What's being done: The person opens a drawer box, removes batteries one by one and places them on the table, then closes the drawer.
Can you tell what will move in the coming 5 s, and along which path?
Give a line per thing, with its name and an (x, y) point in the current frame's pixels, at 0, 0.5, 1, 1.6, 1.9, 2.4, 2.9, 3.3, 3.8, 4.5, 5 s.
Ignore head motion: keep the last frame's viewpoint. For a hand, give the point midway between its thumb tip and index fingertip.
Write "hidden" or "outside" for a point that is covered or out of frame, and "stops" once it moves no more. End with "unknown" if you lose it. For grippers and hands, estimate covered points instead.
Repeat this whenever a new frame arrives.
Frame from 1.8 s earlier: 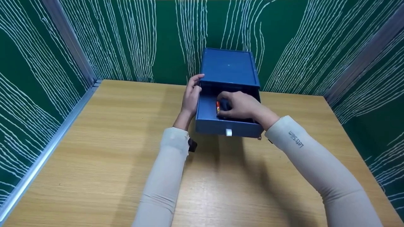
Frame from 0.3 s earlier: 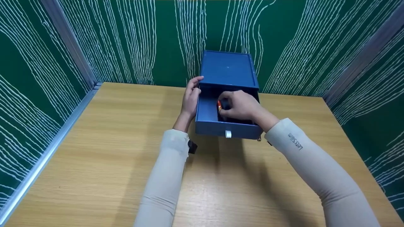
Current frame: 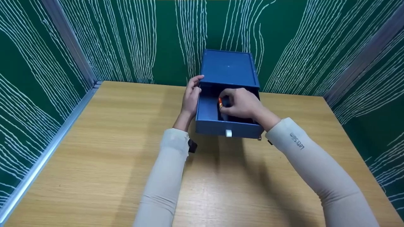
small orange battery: (220, 103) (221, 101) (222, 100) (224, 99) (226, 98) (232, 95) (242, 92) (246, 93) (251, 93) (260, 94) (266, 97)
right hand: (228, 103) (229, 101) (229, 101) (231, 100) (234, 98) (241, 96) (250, 92) (254, 93) (259, 93) (268, 95) (275, 97)

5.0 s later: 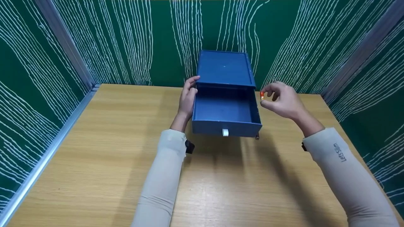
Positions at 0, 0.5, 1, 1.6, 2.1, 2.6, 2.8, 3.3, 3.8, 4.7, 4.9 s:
small orange battery: (262, 96) (262, 101) (262, 108) (262, 116) (262, 122) (262, 124) (262, 125) (263, 127) (261, 131) stops
right hand: (270, 96) (270, 102) (270, 108) (267, 116) (266, 122) (266, 125) (266, 126) (266, 128) (267, 131) stops

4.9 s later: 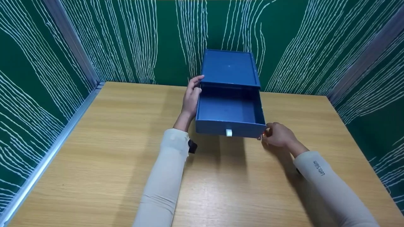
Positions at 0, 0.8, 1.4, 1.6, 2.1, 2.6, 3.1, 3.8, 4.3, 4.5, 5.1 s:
right hand: (272, 134) (271, 127) (278, 115) (278, 112) (279, 113) (280, 114) (278, 117) (277, 125) (274, 127) (270, 130) (256, 137)

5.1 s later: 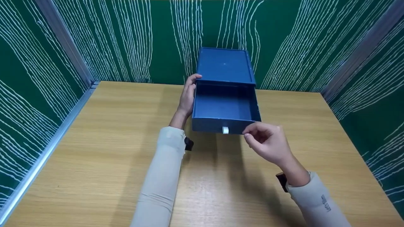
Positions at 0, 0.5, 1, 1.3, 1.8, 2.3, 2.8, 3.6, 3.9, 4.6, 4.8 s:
blue drawer with white knob: (226, 112) (226, 112) (226, 112) (226, 112) (226, 111) (225, 110) (225, 108) (225, 104) (225, 103) (225, 100) (225, 99)
right hand: (253, 133) (244, 137) (237, 137) (234, 136) (235, 133) (234, 130) (233, 127) (233, 121) (232, 119) (232, 114) (232, 113)

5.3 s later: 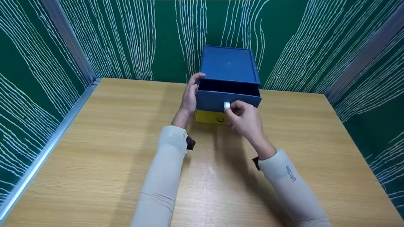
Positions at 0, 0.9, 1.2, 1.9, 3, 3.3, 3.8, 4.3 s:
right hand: (234, 109) (235, 101) (235, 98) (235, 95) (233, 112) (233, 113) (233, 116) (233, 117)

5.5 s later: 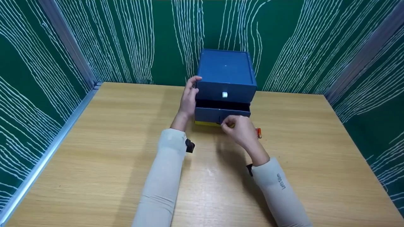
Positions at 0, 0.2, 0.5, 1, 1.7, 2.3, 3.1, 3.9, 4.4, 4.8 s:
blue drawer with dark loop handle: (222, 113) (222, 114) (222, 115) (222, 117) (222, 118) (222, 121) (222, 122) (221, 125) stops
right hand: (231, 125) (230, 127) (229, 129) (230, 132) (231, 135) (232, 140) (232, 144) (232, 149) (232, 152) (233, 154)

